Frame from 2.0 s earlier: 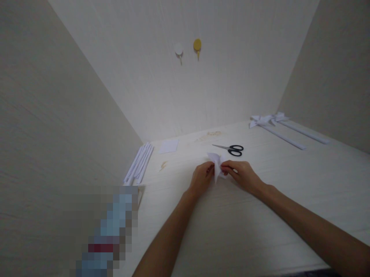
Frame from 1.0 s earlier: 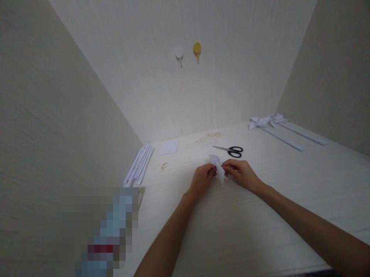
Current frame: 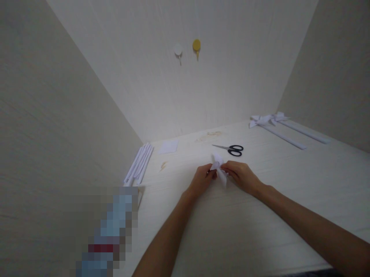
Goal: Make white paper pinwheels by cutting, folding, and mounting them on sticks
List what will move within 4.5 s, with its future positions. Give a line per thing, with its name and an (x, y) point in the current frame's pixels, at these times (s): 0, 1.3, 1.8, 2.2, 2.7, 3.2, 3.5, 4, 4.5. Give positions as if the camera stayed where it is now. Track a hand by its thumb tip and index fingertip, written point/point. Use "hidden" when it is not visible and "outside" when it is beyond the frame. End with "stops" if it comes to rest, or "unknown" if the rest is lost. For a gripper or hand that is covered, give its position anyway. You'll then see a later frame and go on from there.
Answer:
white paper pinwheel head: (219, 167) (220, 170) (220, 170) (219, 171) (217, 165) (218, 168) (218, 169) (200, 157) (199, 156)
left hand: (215, 170)/(215, 177) (215, 173)/(216, 180) (215, 174)/(215, 180) (215, 171)/(215, 178) (212, 169)/(213, 176) (215, 172)/(217, 177) (215, 172)/(217, 178) (204, 160)/(204, 161) (203, 160)/(201, 162)
right hand: (227, 170)/(220, 172) (227, 172)/(220, 174) (226, 171)/(220, 174) (222, 170)/(218, 172) (224, 166)/(223, 168) (222, 170)/(220, 173) (221, 169)/(220, 173) (227, 158)/(225, 159) (227, 158)/(225, 159)

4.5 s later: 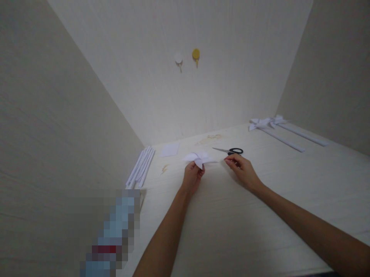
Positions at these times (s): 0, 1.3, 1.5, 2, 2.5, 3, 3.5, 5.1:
white paper pinwheel head: (199, 159) (214, 170) (211, 168) (211, 168) (211, 165) (212, 162) (218, 164) (224, 164)
right hand: (227, 161)/(225, 162) (219, 171)/(220, 168) (225, 162)/(225, 160) (232, 156)/(233, 155) (233, 156)/(233, 155) (230, 159)/(230, 160) (223, 166)/(221, 166) (229, 166)/(228, 167)

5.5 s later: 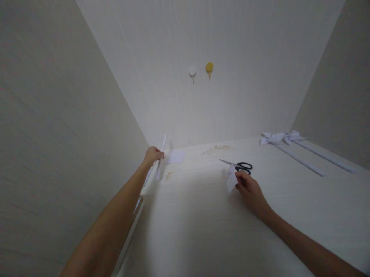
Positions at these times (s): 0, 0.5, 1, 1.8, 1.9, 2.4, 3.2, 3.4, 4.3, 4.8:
white paper pinwheel head: (232, 178) (242, 170) (237, 174) (237, 176) (237, 175) (237, 175) (237, 175) (237, 175) (236, 175) (234, 178)
rolled white paper stick: (161, 157) (214, 185) (219, 195) (223, 200) (223, 200) (210, 193) (210, 193) (211, 194) (209, 203) (208, 215)
left hand: (163, 155)/(165, 156) (215, 177)/(217, 172) (218, 186)/(217, 183) (224, 193)/(221, 187) (224, 193)/(221, 187) (215, 181)/(220, 180) (216, 183)/(220, 178) (217, 183)/(219, 184) (205, 174)/(210, 172) (222, 186)/(221, 174)
right hand: (236, 183)/(234, 182) (242, 173)/(241, 174) (240, 174)/(240, 174) (239, 175)/(239, 175) (239, 175)/(239, 174) (239, 175)/(239, 175) (239, 175)/(238, 173) (239, 176)/(238, 174) (238, 176)/(237, 174) (238, 182)/(236, 181)

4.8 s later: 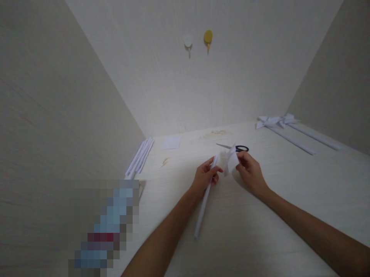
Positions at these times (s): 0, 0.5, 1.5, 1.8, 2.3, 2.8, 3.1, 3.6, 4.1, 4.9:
white paper pinwheel head: (231, 159) (229, 157) (226, 160) (226, 160) (225, 160) (225, 163) (225, 161) (224, 162) (224, 158) (225, 157)
left hand: (220, 167)/(218, 157) (216, 164)/(218, 163) (220, 167)/(222, 160) (220, 168)/(221, 160) (220, 168)/(224, 167) (220, 169)/(223, 172) (220, 170)/(225, 167) (220, 170)/(224, 172) (221, 168)/(224, 165) (219, 165)/(222, 161)
right hand: (235, 163)/(234, 162) (235, 161)/(233, 162) (232, 161)/(231, 164) (232, 162)/(231, 165) (230, 163)/(229, 167) (230, 165)/(230, 168) (230, 165)/(230, 167) (230, 165)/(229, 168) (230, 163)/(230, 166) (233, 162)/(229, 160)

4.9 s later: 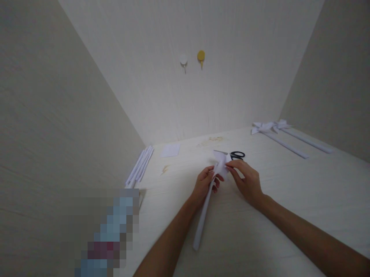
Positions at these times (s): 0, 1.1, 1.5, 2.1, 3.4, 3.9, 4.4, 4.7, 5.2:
left hand: (216, 172)/(219, 168) (218, 173)/(214, 161) (214, 169)/(216, 164) (214, 170)/(214, 163) (214, 171)/(215, 165) (214, 170)/(214, 165) (214, 170)/(215, 165) (213, 171)/(216, 167) (212, 169)/(216, 170)
right hand: (230, 169)/(225, 167) (227, 169)/(227, 169) (227, 170)/(227, 170) (226, 170)/(226, 170) (224, 173)/(226, 175) stops

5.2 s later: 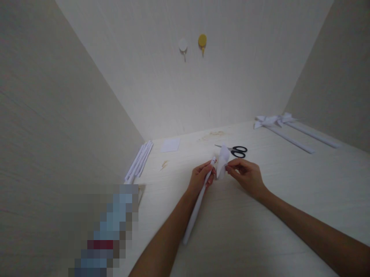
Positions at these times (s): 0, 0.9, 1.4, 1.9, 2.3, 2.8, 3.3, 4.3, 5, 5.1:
white paper pinwheel head: (223, 161) (234, 166) (233, 167) (233, 171) (231, 171) (230, 171) (231, 170) (232, 170) (230, 172) (229, 174)
rolled white paper stick: (199, 199) (203, 191) (220, 162) (222, 162) (224, 161) (224, 163) stops
left hand: (213, 164)/(217, 165) (221, 166)/(222, 155) (224, 169)/(225, 156) (223, 169)/(226, 158) (224, 169)/(228, 160) (223, 171)/(230, 164) (222, 172)/(230, 167) (223, 173)/(231, 165) stops
right hand: (227, 168)/(228, 169) (242, 174)/(241, 174) (239, 173)/(242, 174) (235, 176)/(244, 184) (237, 178)/(246, 188) (239, 179)/(250, 189) (235, 177)/(247, 182) (235, 177)/(247, 183) (233, 178)/(243, 185) (234, 179)/(243, 186)

